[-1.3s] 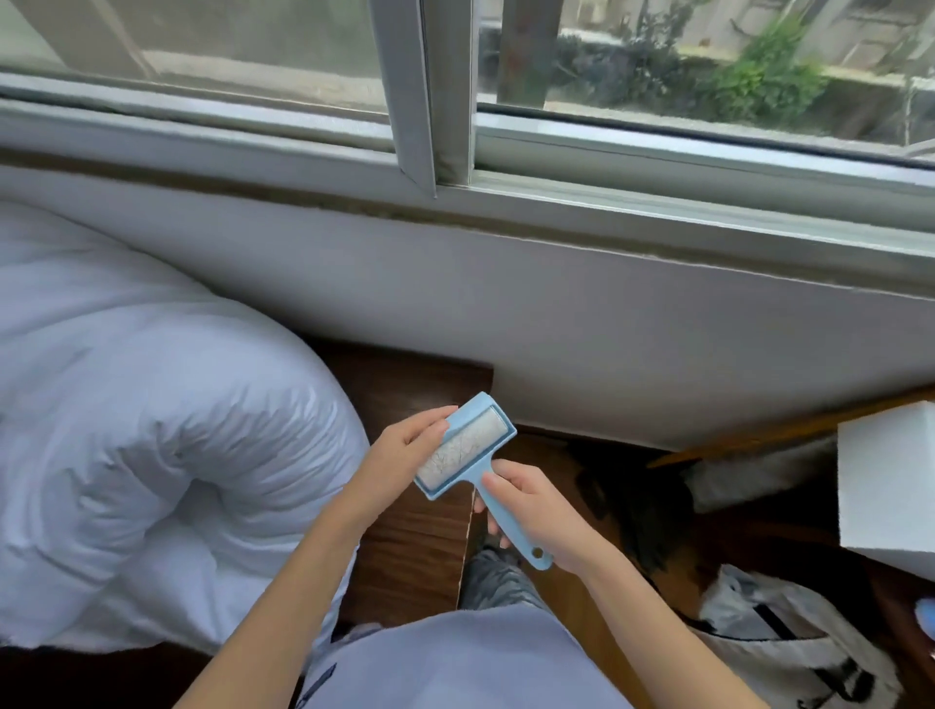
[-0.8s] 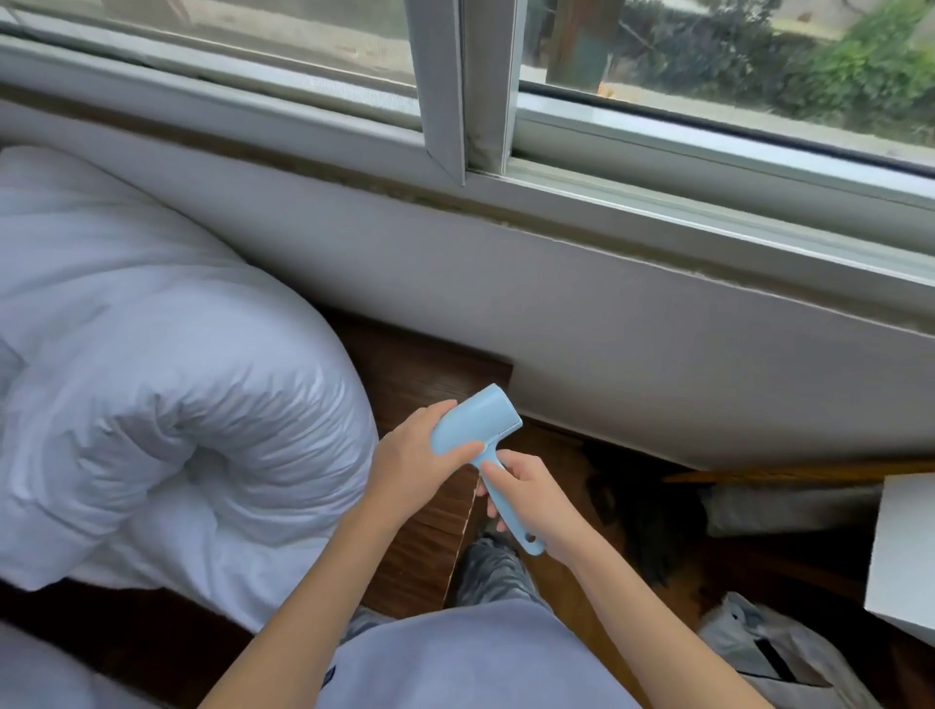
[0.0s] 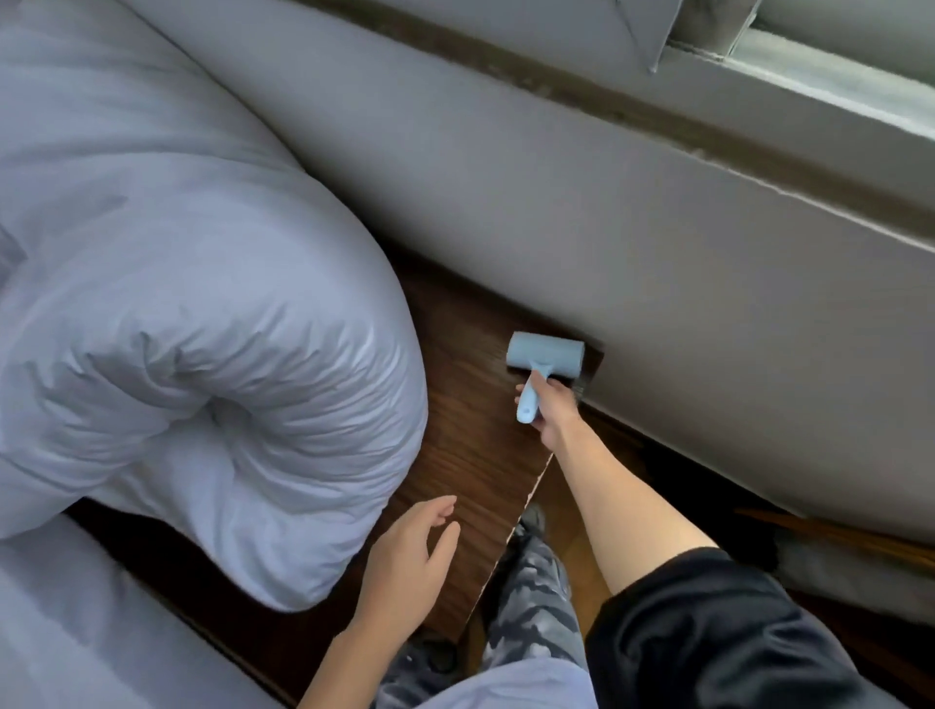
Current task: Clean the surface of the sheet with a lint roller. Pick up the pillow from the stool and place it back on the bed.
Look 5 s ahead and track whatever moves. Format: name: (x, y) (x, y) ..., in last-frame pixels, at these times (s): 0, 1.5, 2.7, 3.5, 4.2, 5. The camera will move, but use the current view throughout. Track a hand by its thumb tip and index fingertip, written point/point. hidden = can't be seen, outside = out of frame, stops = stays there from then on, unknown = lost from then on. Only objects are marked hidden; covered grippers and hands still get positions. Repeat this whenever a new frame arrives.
light blue lint roller: (542, 363) (332, 570) hidden hidden hidden hidden
left hand: (452, 523)/(456, 494) outside outside outside outside outside
right hand: (531, 374)/(528, 380) outside outside outside outside outside

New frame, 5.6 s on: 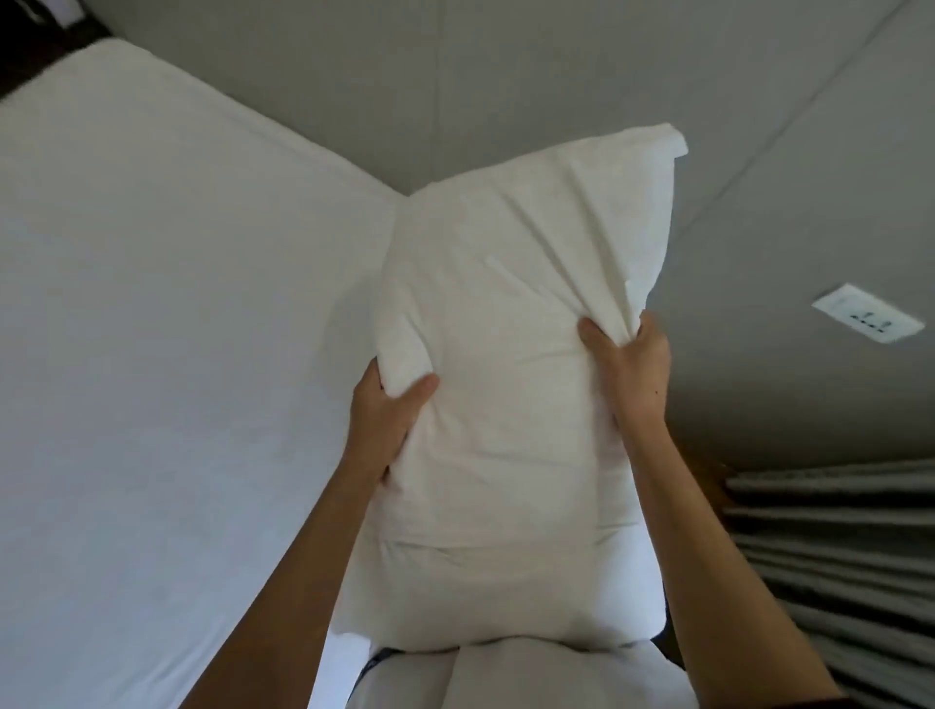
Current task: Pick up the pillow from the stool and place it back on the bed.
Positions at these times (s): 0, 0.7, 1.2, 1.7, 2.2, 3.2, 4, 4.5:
white pillow: (514, 395) (422, 182) (406, 234) (397, 223) (297, 308) (336, 329) (409, 211) (420, 192)
left hand: (435, 374)/(410, 348) (385, 203)/(359, 214) (409, 271)/(373, 282) (379, 240)/(347, 238) (266, 302)/(228, 328) (275, 371)/(269, 385) (413, 264)/(385, 279) (432, 240)/(411, 257)
right hand: (583, 315)/(608, 324) (411, 123)/(426, 126) (423, 212)/(430, 201) (395, 216)/(388, 201) (307, 328)/(297, 329) (316, 281)/(308, 263) (429, 198)/(440, 166) (438, 157)/(448, 157)

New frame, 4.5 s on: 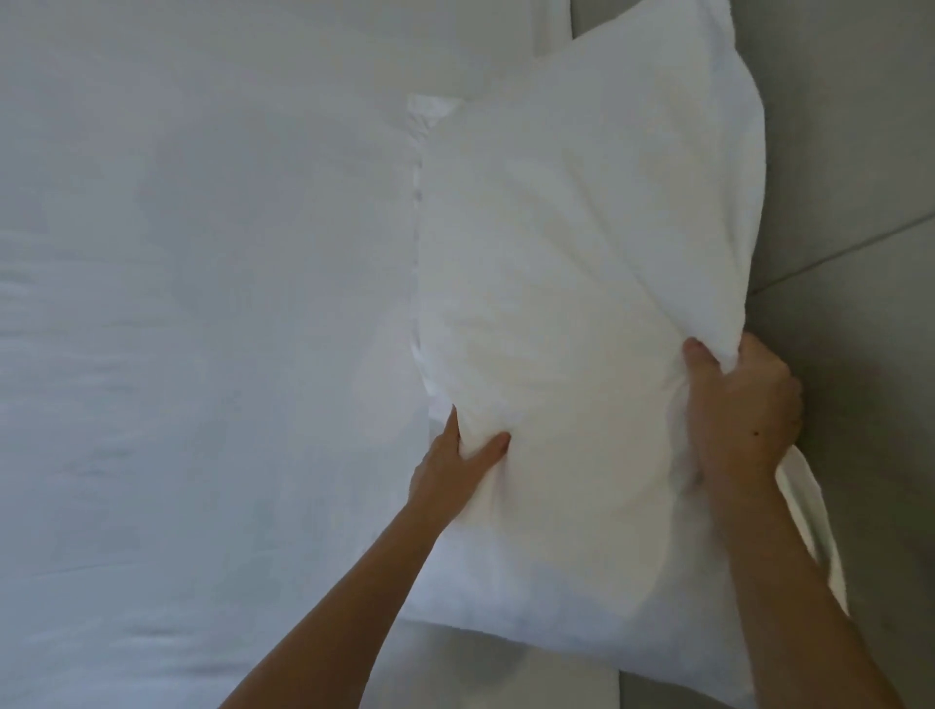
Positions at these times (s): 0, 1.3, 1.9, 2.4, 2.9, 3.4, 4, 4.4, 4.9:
white pillow: (592, 351) (567, 371) (605, 374) outside hidden hidden hidden hidden hidden
left hand: (511, 430)/(471, 394) (400, 581)/(393, 587) (308, 675)/(302, 684) unknown
right hand: (698, 340)/(712, 359) (707, 385)/(726, 364) (747, 554)/(755, 477) outside unknown

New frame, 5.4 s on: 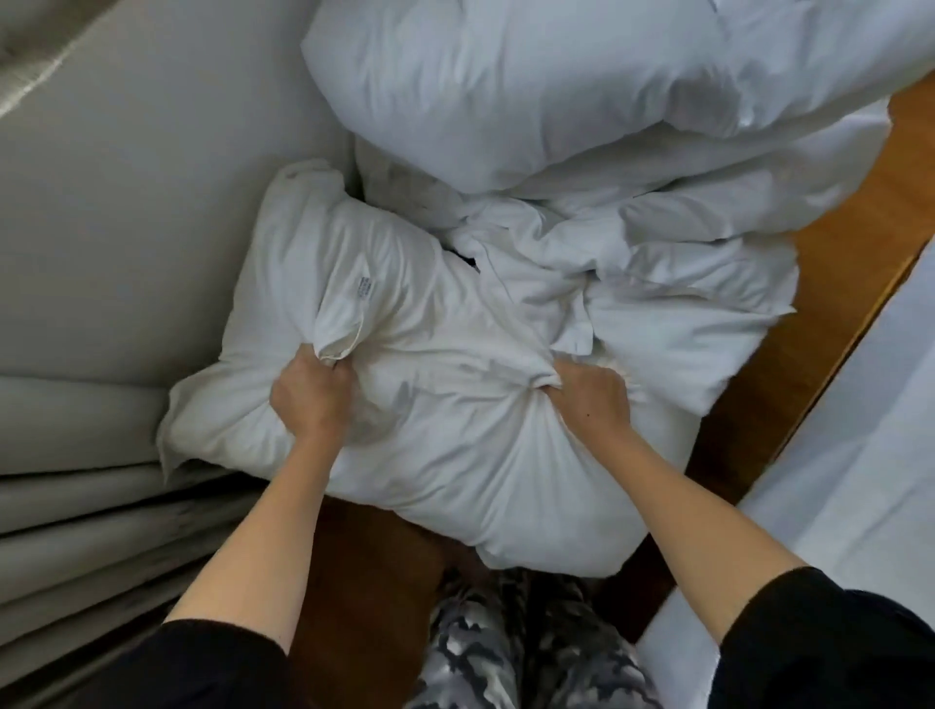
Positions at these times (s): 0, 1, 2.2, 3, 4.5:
white pillow: (431, 395) outside outside outside outside
left hand: (340, 348)/(321, 369) outside outside outside outside
right hand: (538, 384)/(562, 384) outside outside outside outside

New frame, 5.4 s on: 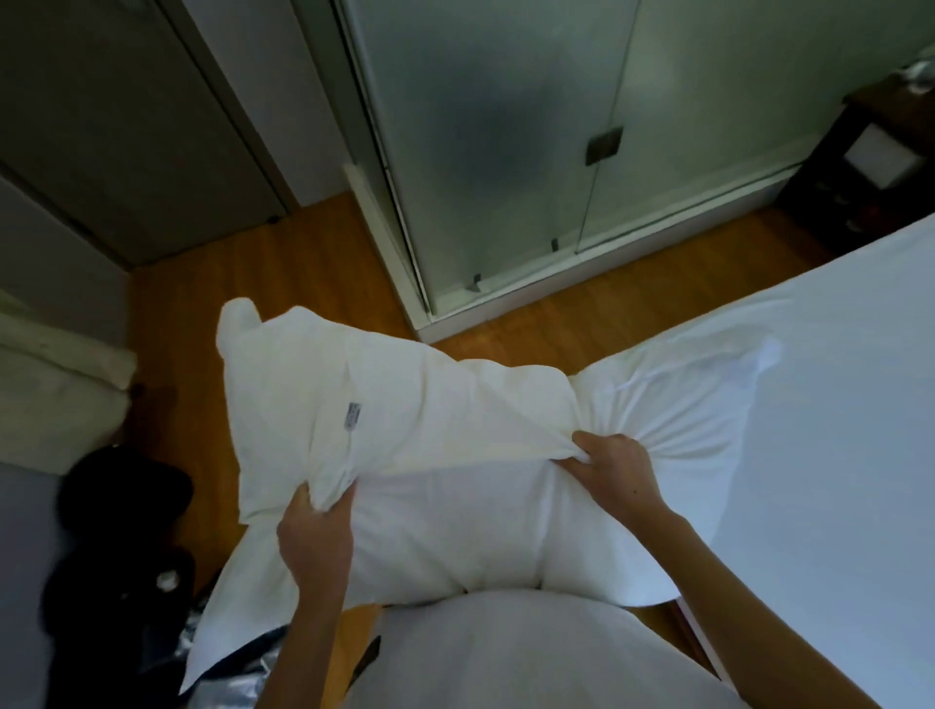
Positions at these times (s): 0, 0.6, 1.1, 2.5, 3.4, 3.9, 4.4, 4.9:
white pillow: (467, 468) (556, 211) (669, 168) outside outside outside outside outside
left hand: (352, 479)/(340, 499) (506, 155)/(492, 159) (633, 108)/(621, 108) outside outside outside outside outside
right hand: (553, 461)/(585, 466) (619, 222)/(632, 236) (731, 170)/(738, 188) outside outside outside outside outside

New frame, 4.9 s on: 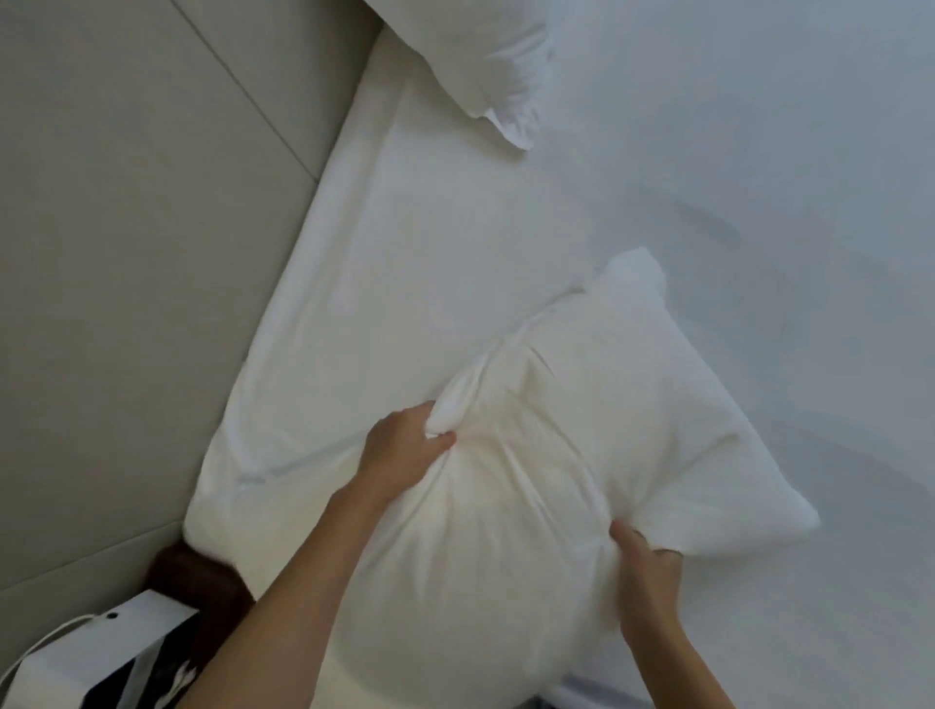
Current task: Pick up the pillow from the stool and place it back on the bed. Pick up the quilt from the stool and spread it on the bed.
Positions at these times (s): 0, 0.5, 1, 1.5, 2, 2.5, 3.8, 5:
white pillow: (526, 490) (388, 234) (373, 229) (368, 228) (340, 238) (320, 249) (336, 250) hidden
left hand: (454, 433)/(448, 410) (282, 201)/(258, 194) (253, 252)/(234, 238) (262, 265)/(215, 289) (155, 271)/(148, 264) (403, 379)/(422, 367) (434, 586)/(432, 562) outside
right hand: (613, 523)/(629, 512) (508, 208)/(535, 194) (421, 309)/(468, 297) (393, 359)/(456, 336) (407, 360)/(430, 359) (429, 426)/(420, 435) (608, 586)/(605, 587) unknown

